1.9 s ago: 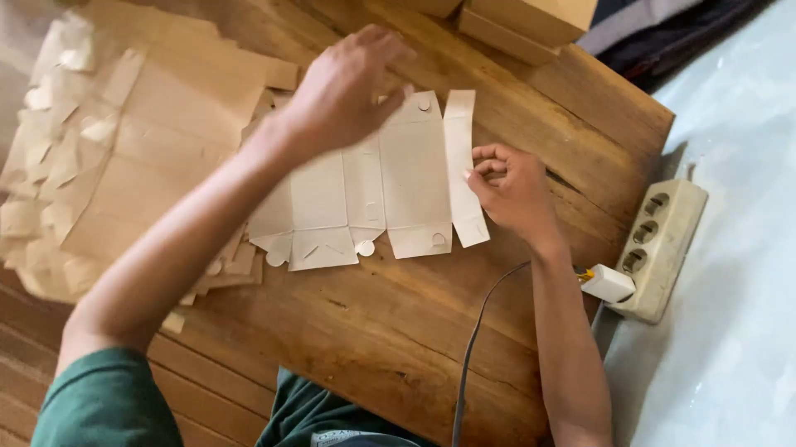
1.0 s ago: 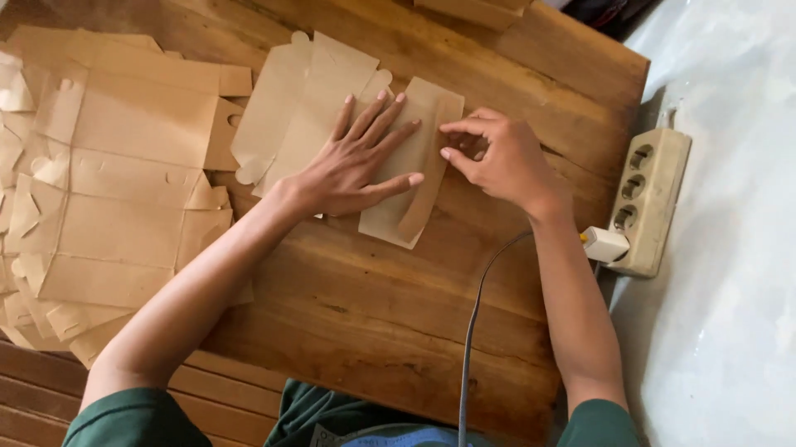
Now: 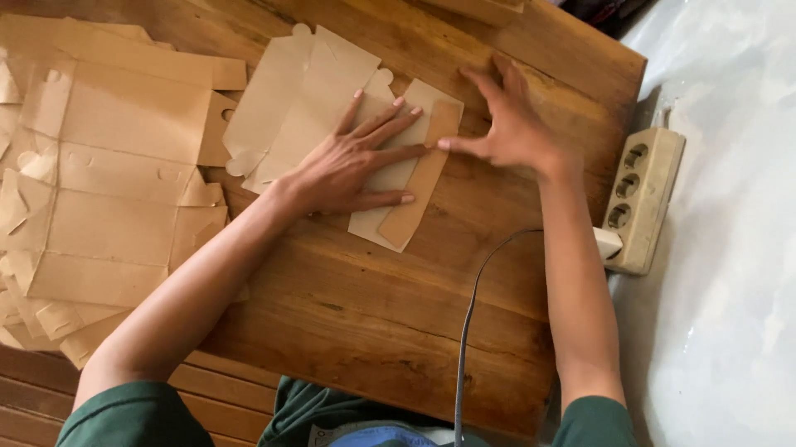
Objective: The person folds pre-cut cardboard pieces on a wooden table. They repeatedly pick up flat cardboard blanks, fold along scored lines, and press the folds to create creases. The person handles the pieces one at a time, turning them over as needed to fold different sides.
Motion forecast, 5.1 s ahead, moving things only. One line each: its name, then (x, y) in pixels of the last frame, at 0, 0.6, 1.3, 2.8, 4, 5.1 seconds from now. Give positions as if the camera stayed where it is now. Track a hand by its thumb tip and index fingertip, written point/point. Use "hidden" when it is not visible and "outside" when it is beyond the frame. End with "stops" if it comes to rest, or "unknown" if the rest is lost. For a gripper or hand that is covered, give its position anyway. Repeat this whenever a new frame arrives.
right hand: (439, 148)/(461, 67) (444, 153)/(473, 61) (414, 216)/(454, 79) (429, 180)/(474, 63) (431, 165)/(475, 53) (421, 193)/(461, 67)

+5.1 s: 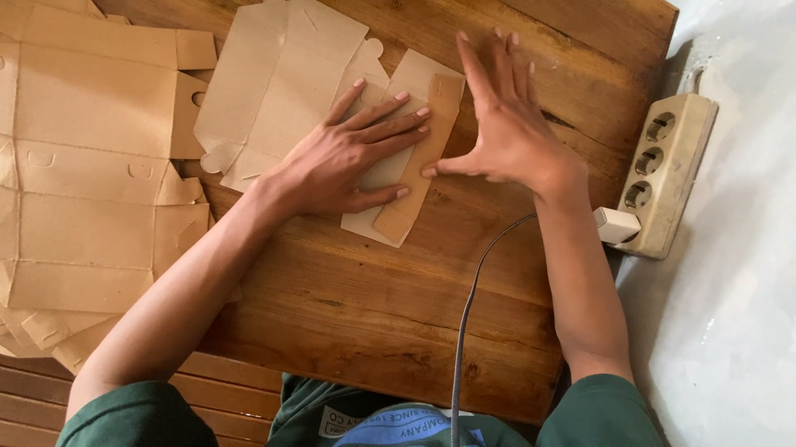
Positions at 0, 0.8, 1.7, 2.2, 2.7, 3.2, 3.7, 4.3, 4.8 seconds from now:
right hand: (421, 180)/(463, 33) (410, 222)/(421, 61) (451, 111)/(464, 54) (445, 138)/(463, 48) (415, 215)/(420, 63) (414, 195)/(414, 58) (441, 130)/(461, 29) (439, 142)/(453, 41) (418, 195)/(419, 61)

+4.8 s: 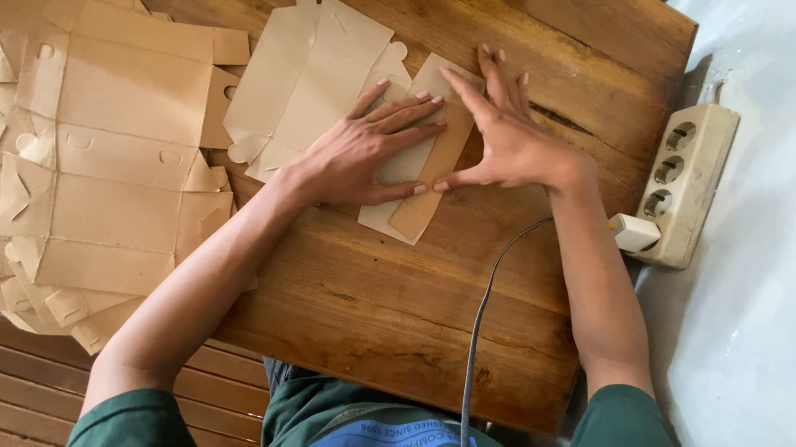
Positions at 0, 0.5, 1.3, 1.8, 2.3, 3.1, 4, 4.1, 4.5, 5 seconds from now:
die-cut cardboard box blank: (354, 120) (356, 120) (373, 45) (367, 122) (347, 119) (349, 125) stops
left hand: (427, 190)/(446, 125) (421, 172)/(433, 109) (158, 18)/(153, 10) (266, 16)/outside (419, 174)/(425, 97) (416, 184)/(443, 153) (418, 178)/(437, 153) (415, 177)/(435, 154) (418, 177)/(437, 155) (420, 175)/(442, 151)
right hand: (435, 193)/(441, 64) (421, 222)/(423, 73) (517, 63)/(553, 77) (473, 119)/(481, 121) (460, 131)/(447, 120) (457, 147)/(468, 66) (413, 212)/(426, 69) (408, 217)/(420, 73) (413, 212)/(429, 67) (448, 164)/(492, 35)

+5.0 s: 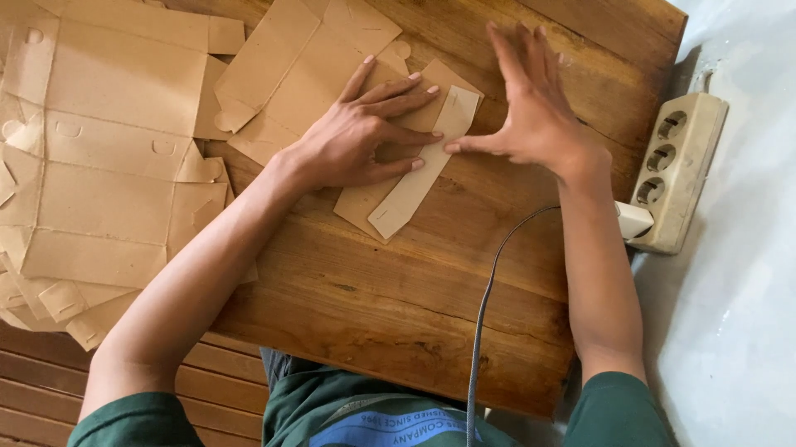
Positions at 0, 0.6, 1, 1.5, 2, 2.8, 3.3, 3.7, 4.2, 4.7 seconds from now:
left hand: (420, 163)/(441, 140) (421, 164)/(441, 139) (420, 166)/(440, 140) (418, 164)/(422, 149) (418, 166)/(438, 142) (419, 163)/(440, 140) (421, 166)/(440, 132) (413, 163)/(432, 137) (419, 166)/(438, 134) (420, 163)/(439, 131)
right hand: (448, 153)/(491, 23) (449, 145)/(497, 25) (426, 178)/(459, 35) (403, 215)/(409, 69) (415, 193)/(440, 52) (456, 133)/(510, 16) (426, 180)/(459, 35) (407, 212)/(411, 70) (417, 186)/(443, 48) (451, 134)/(484, 27)

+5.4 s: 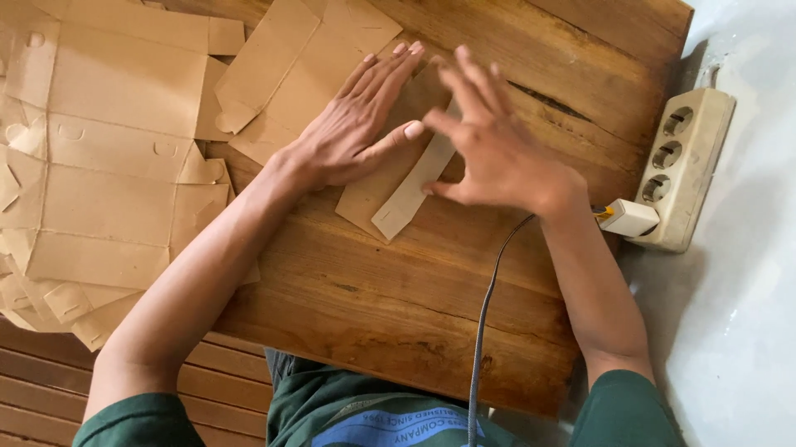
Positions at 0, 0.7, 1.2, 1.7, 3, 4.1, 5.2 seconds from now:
die-cut cardboard box blank: (348, 114) (332, 112) (358, 66) (354, 103) (374, 96) (382, 91) (382, 90)
left hand: (421, 126)/(421, 49) (317, 25)/(391, 21) (252, 23)/(299, 1) (414, 121)/(398, 64) (400, 206)/(405, 66) (396, 211)/(420, 78) (397, 209)/(422, 79)
right hand: (428, 195)/(429, 130) (410, 176)/(392, 177) (480, 101)/(486, 65) (456, 122)/(463, 97) (422, 182)/(436, 147) (394, 234)/(404, 112) (411, 211)/(408, 113)

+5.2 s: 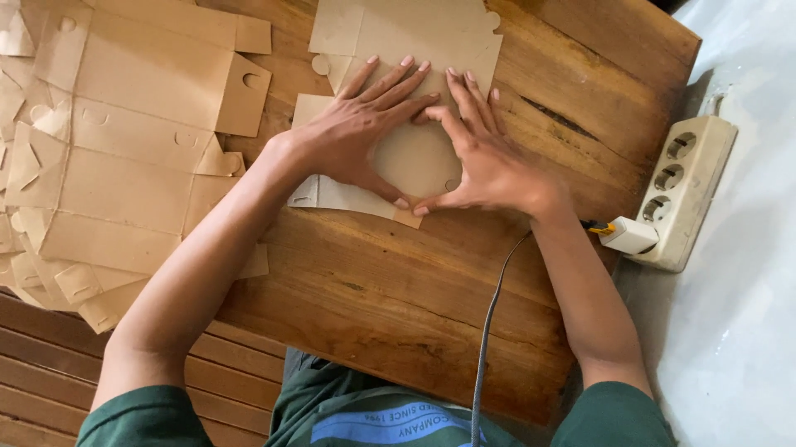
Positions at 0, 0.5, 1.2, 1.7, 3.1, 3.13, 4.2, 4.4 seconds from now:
left hand: (407, 215)/(440, 92) (406, 215)/(437, 90) (318, 160)/(289, 143) (318, 197)/(317, 195) (322, 180)/(355, 139) (322, 183)/(355, 139) (325, 179)/(354, 138) (325, 177)/(354, 137)
right hand: (420, 217)/(424, 123) (405, 239)/(423, 115) (419, 211)/(412, 130) (421, 218)/(392, 118) (418, 208)/(342, 187) stops

